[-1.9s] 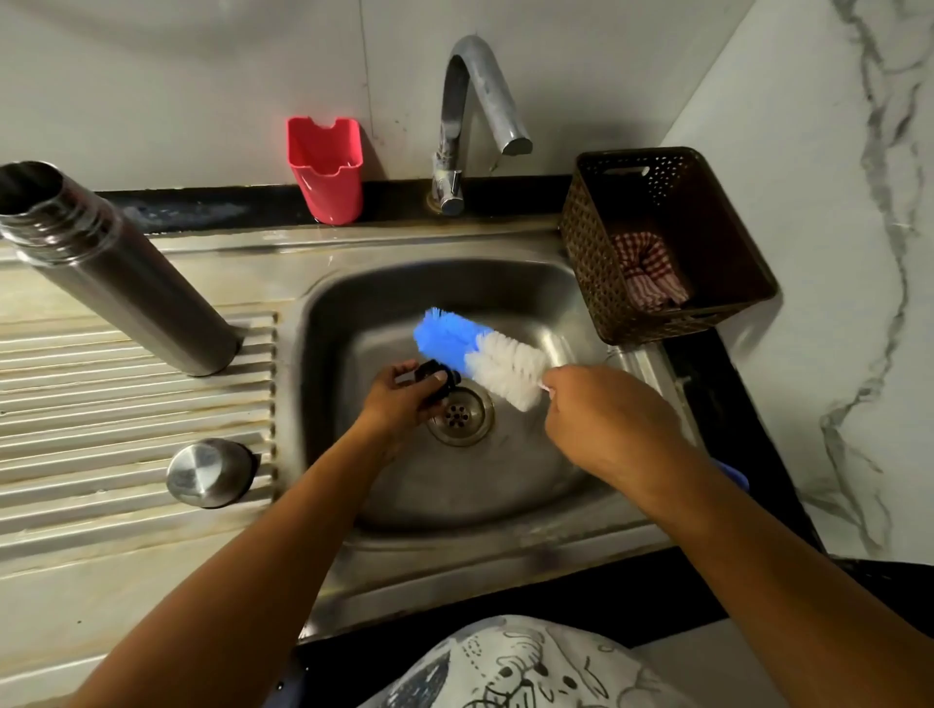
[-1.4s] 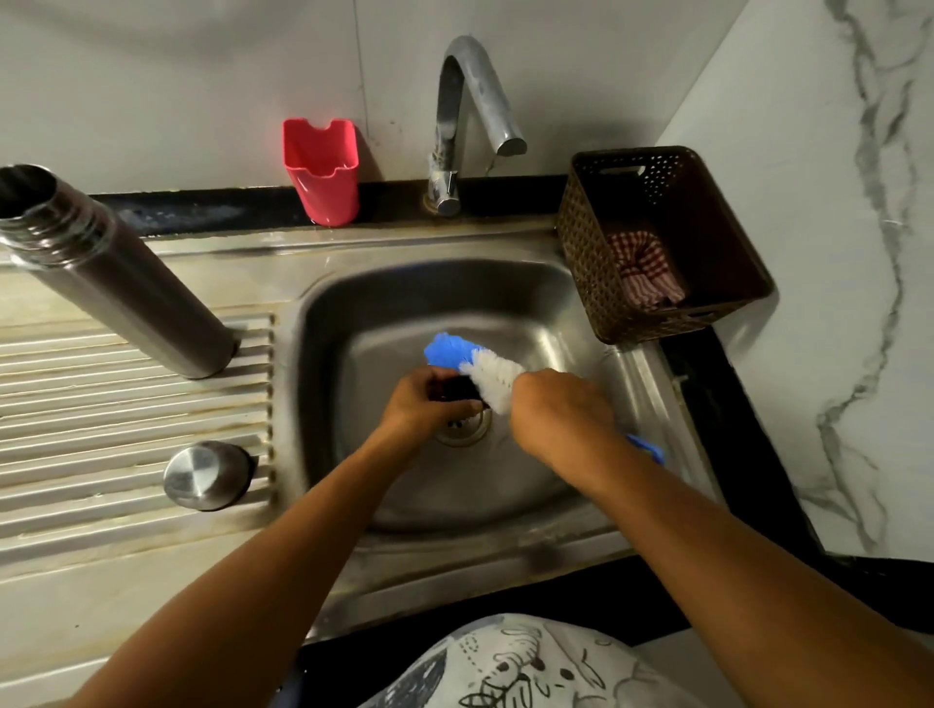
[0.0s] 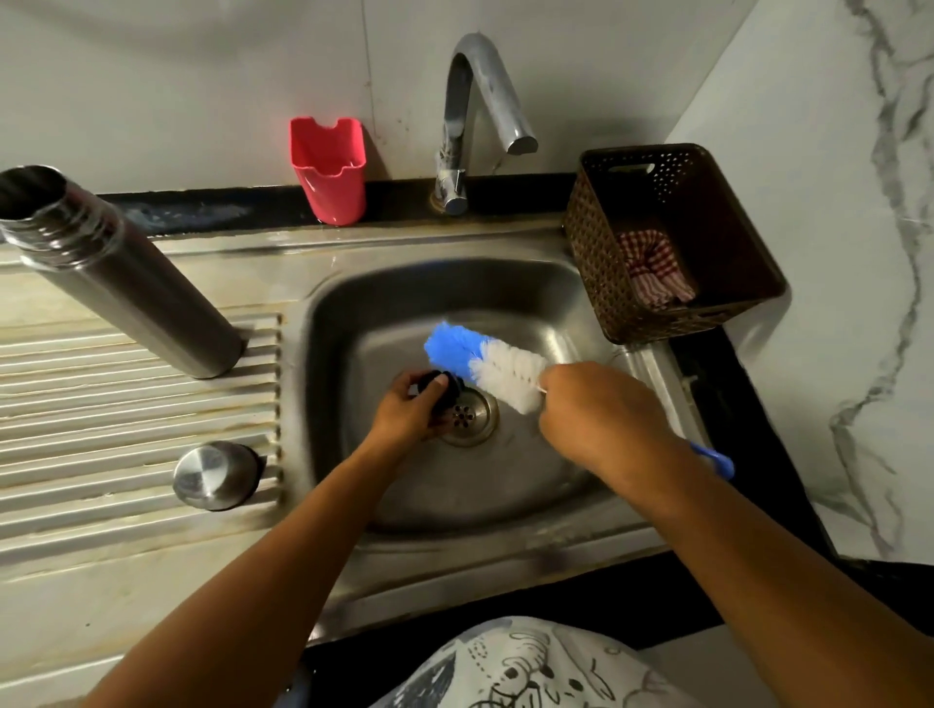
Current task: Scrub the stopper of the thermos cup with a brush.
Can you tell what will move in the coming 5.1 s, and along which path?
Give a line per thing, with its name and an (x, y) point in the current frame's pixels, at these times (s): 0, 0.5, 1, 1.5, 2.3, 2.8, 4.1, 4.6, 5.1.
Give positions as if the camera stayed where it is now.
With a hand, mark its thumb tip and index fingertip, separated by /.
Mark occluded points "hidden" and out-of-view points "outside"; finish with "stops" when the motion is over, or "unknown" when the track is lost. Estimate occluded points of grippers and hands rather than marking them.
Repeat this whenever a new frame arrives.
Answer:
black thermos stopper: (439, 388) (485, 396) (456, 392) (475, 401) (443, 380) (437, 388) (459, 381) (462, 393) (460, 391)
left hand: (450, 381)/(441, 375) (472, 369)/(494, 397) (443, 364)/(471, 393) (468, 377)/(490, 409) (447, 380)/(437, 370) (458, 401)/(438, 385) (468, 390)/(459, 369) (485, 406)/(462, 384) (488, 407)/(468, 383)
right hand: (561, 401)/(557, 391) (549, 415)/(546, 407) (570, 409)/(559, 391) (549, 410)/(539, 396) (583, 388)/(576, 403) (576, 402)/(571, 390) (580, 391)/(572, 388) (588, 392)/(586, 381) (578, 396)/(575, 388)

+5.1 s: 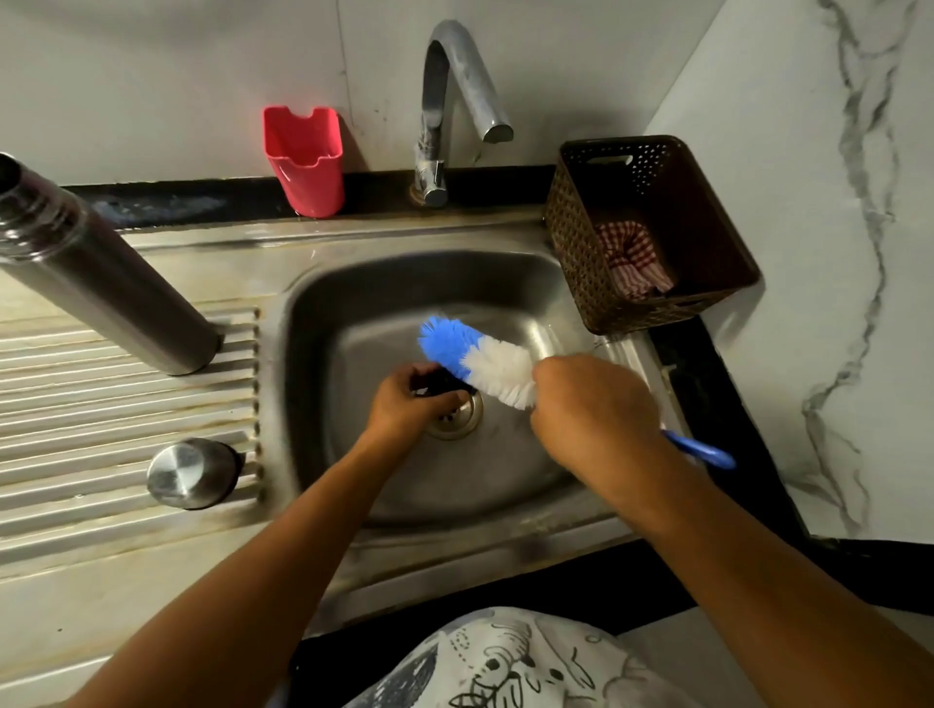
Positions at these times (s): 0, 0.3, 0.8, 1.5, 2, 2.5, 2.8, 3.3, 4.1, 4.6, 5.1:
blue and white bottle brush: (505, 372) (514, 359) (508, 360) (527, 357) (516, 366) (506, 361) (520, 352) (500, 358) (510, 357) (515, 368) (522, 365)
black thermos stopper: (442, 384) (458, 382) (448, 370) (435, 373) (446, 385) (474, 384) (456, 379) (472, 383) (469, 364) (470, 359) (442, 368)
left hand: (470, 399)/(450, 375) (477, 403)/(456, 370) (461, 377)/(447, 367) (434, 375)/(424, 377) (453, 393)/(436, 383) (468, 374)/(462, 387) (444, 365)/(452, 395) (456, 367)/(482, 392) (454, 355)/(483, 369) (454, 357)/(492, 371) (428, 366)/(456, 380)
right hand: (558, 385)/(556, 378) (559, 383)/(555, 382) (556, 386)/(546, 401) (581, 376)/(570, 387) (579, 376)/(570, 375) (562, 381)/(556, 374) (584, 366)/(573, 356) (560, 379)/(551, 371) (539, 390)/(537, 394) (533, 402)/(517, 413) (553, 399)/(533, 414)

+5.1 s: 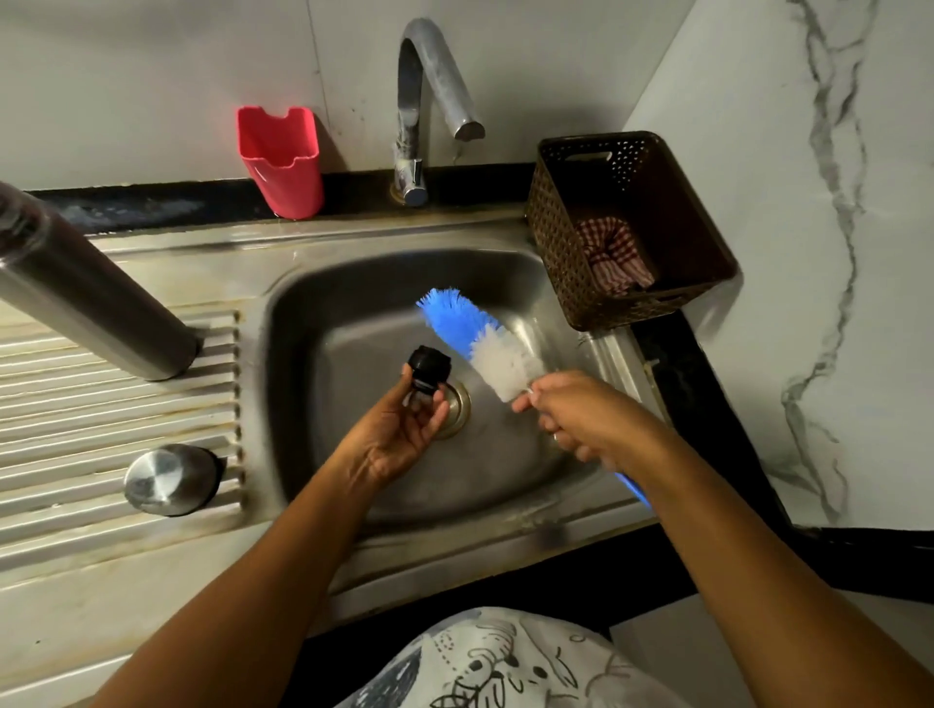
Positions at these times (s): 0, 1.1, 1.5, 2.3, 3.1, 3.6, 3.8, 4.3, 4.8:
blue and white bottle brush: (506, 363) (510, 365) (499, 372) (506, 381) (479, 349) (468, 359) (465, 332) (466, 375) (504, 389)
black thermos stopper: (428, 368) (489, 397) (484, 404) (488, 419) (447, 368) (420, 353) (447, 366) (415, 340) (406, 375)
left hand: (413, 366)/(442, 380) (485, 413)/(472, 395) (485, 424)/(470, 396) (486, 426)/(484, 398) (446, 368)/(442, 377) (417, 356)/(438, 364) (443, 370)/(467, 373) (401, 346)/(430, 354) (402, 381)/(395, 386)
right hand: (538, 397)/(518, 412) (543, 392)/(544, 387) (539, 396)/(540, 390) (517, 378)/(548, 397) (517, 383)/(511, 383) (497, 396)/(474, 409) (489, 369)/(466, 377) (492, 412)/(467, 427) (535, 421)/(529, 437)

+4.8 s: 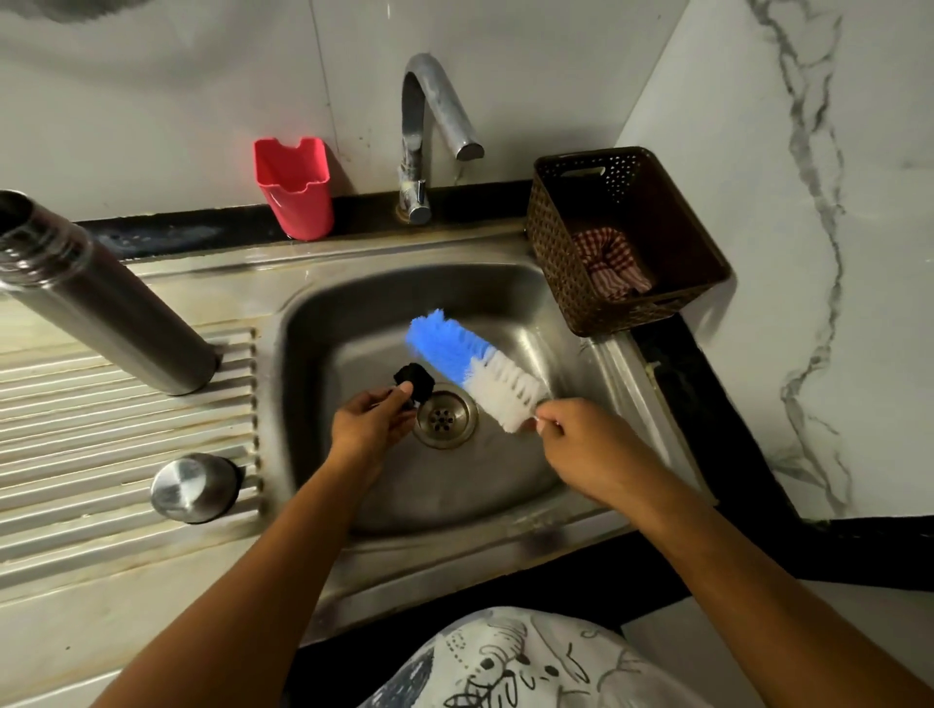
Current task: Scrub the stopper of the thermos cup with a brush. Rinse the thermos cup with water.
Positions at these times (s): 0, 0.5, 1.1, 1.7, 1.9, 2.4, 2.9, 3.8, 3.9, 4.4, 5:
blue and white bottle brush: (508, 391) (485, 389) (415, 396) (409, 403) (411, 399) (365, 203) (331, 101) (282, 126) (275, 121) (283, 105) (283, 105)
black thermos stopper: (413, 384) (454, 420) (235, 387) (203, 412) (194, 414) hidden hidden hidden hidden (194, 416) (194, 416)
stainless steel thermos body: (108, 304) (108, 304) (108, 304) (108, 304) (108, 304) (108, 304) (108, 304) (108, 304) (108, 304) (108, 304) (316, 280)
left hand: (410, 390)/(402, 395) (456, 431)/(440, 418) (239, 393)/(215, 367) (216, 416)/(181, 386) (205, 409)/(168, 381) (289, 265)/(294, 242) (293, 219)/(269, 186) (275, 225)/(261, 202) (255, 235)/(250, 210) (49, 335)/(10, 325) (260, 305)/(257, 253)
right hand: (539, 421)/(534, 437) (522, 435)/(517, 425) (433, 453)/(431, 483) (421, 460)/(416, 486) (425, 454)/(422, 480) (384, 203)/(372, 191) (318, 38)/(307, 19) (240, 96)/(206, 70) (238, 118)/(206, 83) (130, 352)/(136, 253) (271, 299)/(307, 219)

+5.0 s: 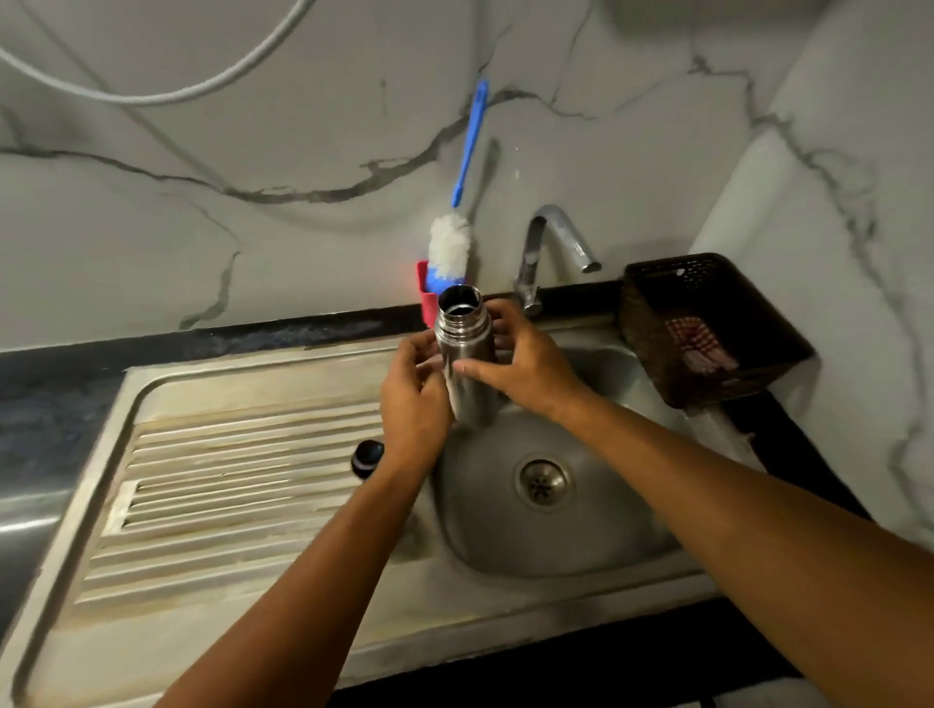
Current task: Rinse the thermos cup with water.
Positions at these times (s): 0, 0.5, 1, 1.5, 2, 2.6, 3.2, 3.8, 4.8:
stainless steel thermos body: (468, 358) (575, 376) (559, 379) (554, 382) (555, 382) (554, 396) (542, 431) (558, 408) (556, 400)
left hand: (440, 374)/(444, 338) (536, 342)/(552, 329) (519, 289)/(533, 288) (513, 339)/(515, 329) (536, 348)/(552, 339) (524, 355)/(538, 348) (535, 373)/(551, 370) (538, 338)/(570, 361) (538, 341)/(575, 374)
right hand: (452, 368)/(476, 316) (559, 379)/(569, 338) (546, 381)/(560, 344) (540, 383)/(554, 345) (540, 384)/(554, 343) (541, 385)/(554, 352) (540, 380)/(547, 373) (543, 339)/(545, 346) (536, 321)/(542, 316)

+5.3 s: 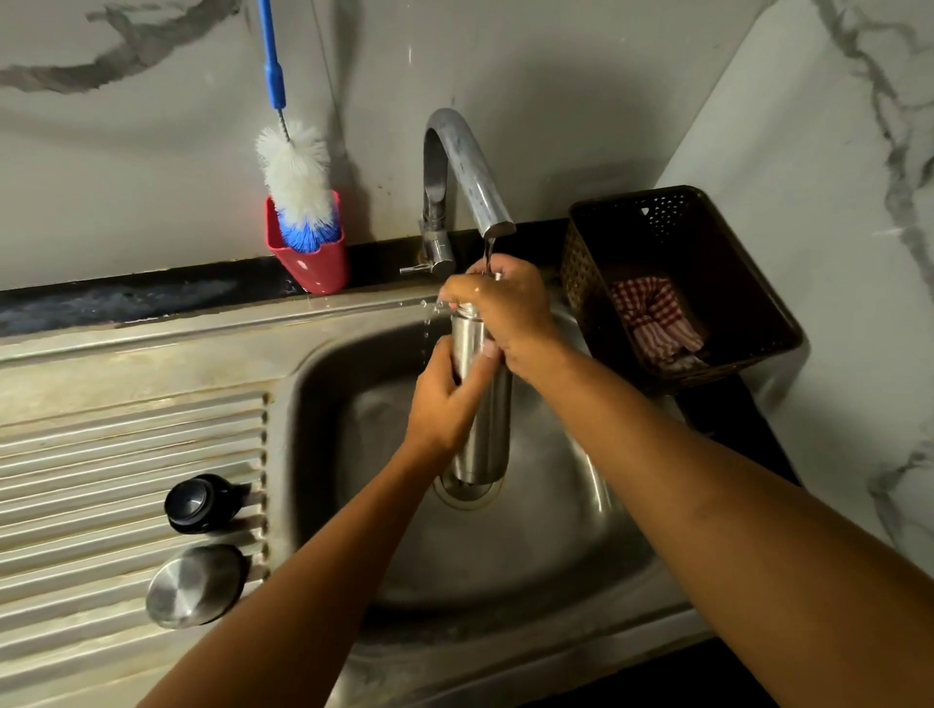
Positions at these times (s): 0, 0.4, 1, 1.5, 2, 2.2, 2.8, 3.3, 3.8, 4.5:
stainless steel thermos body: (482, 391) (473, 384) (469, 393) (478, 389) (461, 372) (490, 401) (484, 467) (492, 437) (466, 349) (494, 377)
left hand: (494, 344)/(491, 348) (519, 390)/(478, 354) (499, 396)/(494, 368) (520, 390)/(492, 351) (478, 386)/(456, 349) (452, 367)/(487, 374) (449, 382)/(479, 396) (469, 377)/(494, 406) (449, 339)/(488, 396) (485, 279)/(500, 301)
right hand: (440, 293)/(461, 295) (455, 292)/(470, 293) (442, 280)/(447, 273) (455, 275)/(472, 274) (447, 395)/(463, 351) (456, 427)/(485, 373) (467, 427)/(476, 437) (491, 381)/(469, 423) (487, 318)/(461, 332) (512, 303)/(443, 386)

